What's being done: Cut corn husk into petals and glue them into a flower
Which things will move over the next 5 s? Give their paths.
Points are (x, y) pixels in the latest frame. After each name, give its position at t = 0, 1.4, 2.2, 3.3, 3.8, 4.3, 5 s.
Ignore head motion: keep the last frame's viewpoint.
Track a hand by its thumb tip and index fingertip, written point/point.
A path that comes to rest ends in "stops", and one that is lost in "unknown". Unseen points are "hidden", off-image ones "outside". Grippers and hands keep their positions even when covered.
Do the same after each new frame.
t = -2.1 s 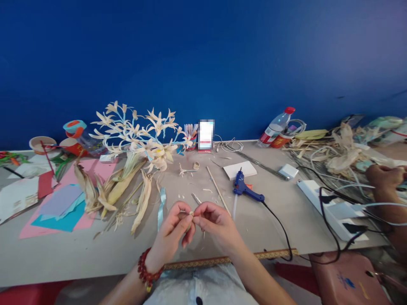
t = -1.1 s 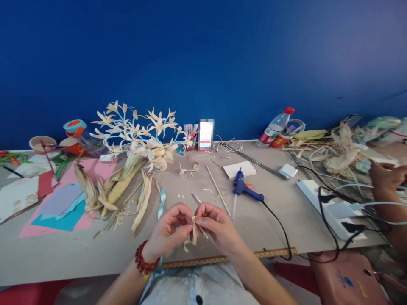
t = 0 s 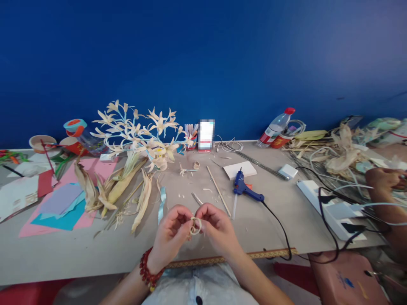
right hand: (195, 220)/(199, 223) (199, 218)/(199, 221) (202, 215)/(199, 223) (200, 220)/(197, 220) (209, 218)/(209, 216) (202, 220)/(198, 221) (202, 217)/(200, 220)

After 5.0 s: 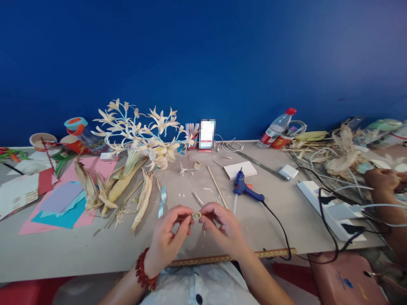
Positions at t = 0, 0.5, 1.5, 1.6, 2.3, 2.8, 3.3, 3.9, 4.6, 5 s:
left hand: (188, 219)/(192, 214) (187, 222)/(193, 216) (194, 223)/(202, 217) (195, 225)/(205, 216) (192, 220)/(198, 218) (189, 219)/(195, 218) (187, 219)/(194, 216) (185, 221)/(196, 216) (195, 225)/(201, 223) (191, 222)/(197, 222)

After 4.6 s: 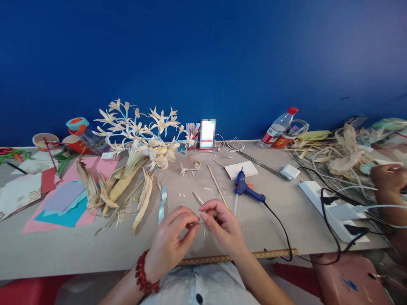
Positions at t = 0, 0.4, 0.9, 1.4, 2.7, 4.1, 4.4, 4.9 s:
thin corn husk strip: (198, 220) (199, 220) (196, 218) (196, 219) (189, 223) (195, 221) stops
left hand: (195, 224)/(201, 223) (191, 222)/(197, 222) (189, 220)/(195, 218) (187, 220)/(192, 221) (186, 220)/(192, 222) (188, 223)/(195, 224) (186, 223)/(191, 225) (187, 221)/(192, 221)
right hand: (202, 213)/(200, 213) (199, 222)/(198, 220) (201, 219)/(200, 222) (204, 218)/(204, 223) (201, 223)/(197, 215) (202, 223)/(198, 229) (201, 223)/(196, 229) (203, 221)/(202, 227)

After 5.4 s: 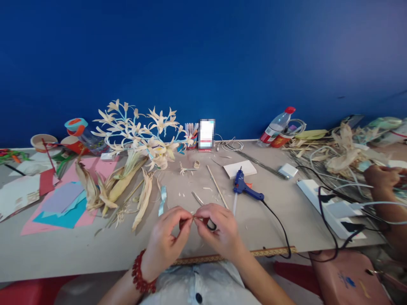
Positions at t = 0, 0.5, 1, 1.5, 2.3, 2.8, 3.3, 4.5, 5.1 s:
thin corn husk strip: (193, 217) (193, 217) (194, 216) (193, 205) (191, 212) stops
left hand: (188, 221)/(192, 226) (188, 216)/(190, 222) (190, 216)/(192, 221) (181, 211)/(182, 214) stops
right hand: (198, 218)/(196, 222) (198, 219)/(195, 218) (199, 217)/(197, 219) (207, 195)/(205, 194) (215, 162)/(215, 158) (215, 161)/(215, 157) (212, 158)/(213, 154) (206, 157)/(207, 152) (207, 160)/(207, 156)

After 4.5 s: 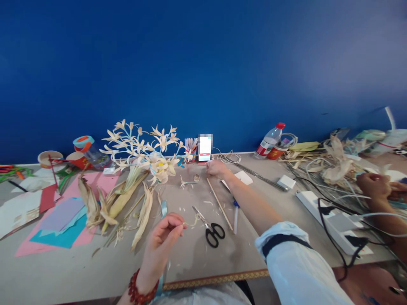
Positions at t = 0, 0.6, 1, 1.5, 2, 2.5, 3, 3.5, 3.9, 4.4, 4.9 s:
short thin wire: hidden hidden hidden (203, 185) (194, 225) (192, 226) (192, 231) (193, 230) stops
left hand: (181, 225)/(181, 233) (181, 223)/(181, 232) (182, 225)/(182, 232) (183, 221)/(182, 227) (187, 228)/(188, 230) (186, 226)/(188, 229) (185, 227)/(186, 226) (186, 228)/(188, 226) (187, 228)/(190, 227) stops
right hand: (205, 170)/(206, 165) (207, 173)/(206, 169) (203, 175)/(202, 170) (200, 185)/(203, 185) (196, 231)/(190, 224) (198, 228)/(193, 228) (197, 236)/(194, 242) (198, 237)/(194, 242) (199, 237)/(195, 241) (194, 233)/(193, 241) (195, 237)/(192, 239)

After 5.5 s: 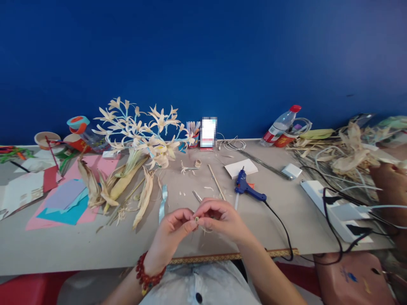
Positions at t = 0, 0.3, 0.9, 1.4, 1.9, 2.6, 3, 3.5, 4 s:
thin corn husk strip: (198, 223) (200, 223) (207, 232) (202, 226) (191, 231) (189, 234) (194, 234) stops
left hand: (197, 220)/(194, 225) (199, 222)/(196, 225) (197, 221)/(195, 224) (194, 218)/(195, 216) (192, 215)/(194, 219) (200, 221)/(196, 224) stops
right hand: (198, 221)/(195, 219) (199, 221)/(199, 222) (199, 219)/(200, 220) (198, 214)/(199, 217) (197, 213)/(198, 215) (200, 219)/(197, 220) (195, 215)/(201, 217) stops

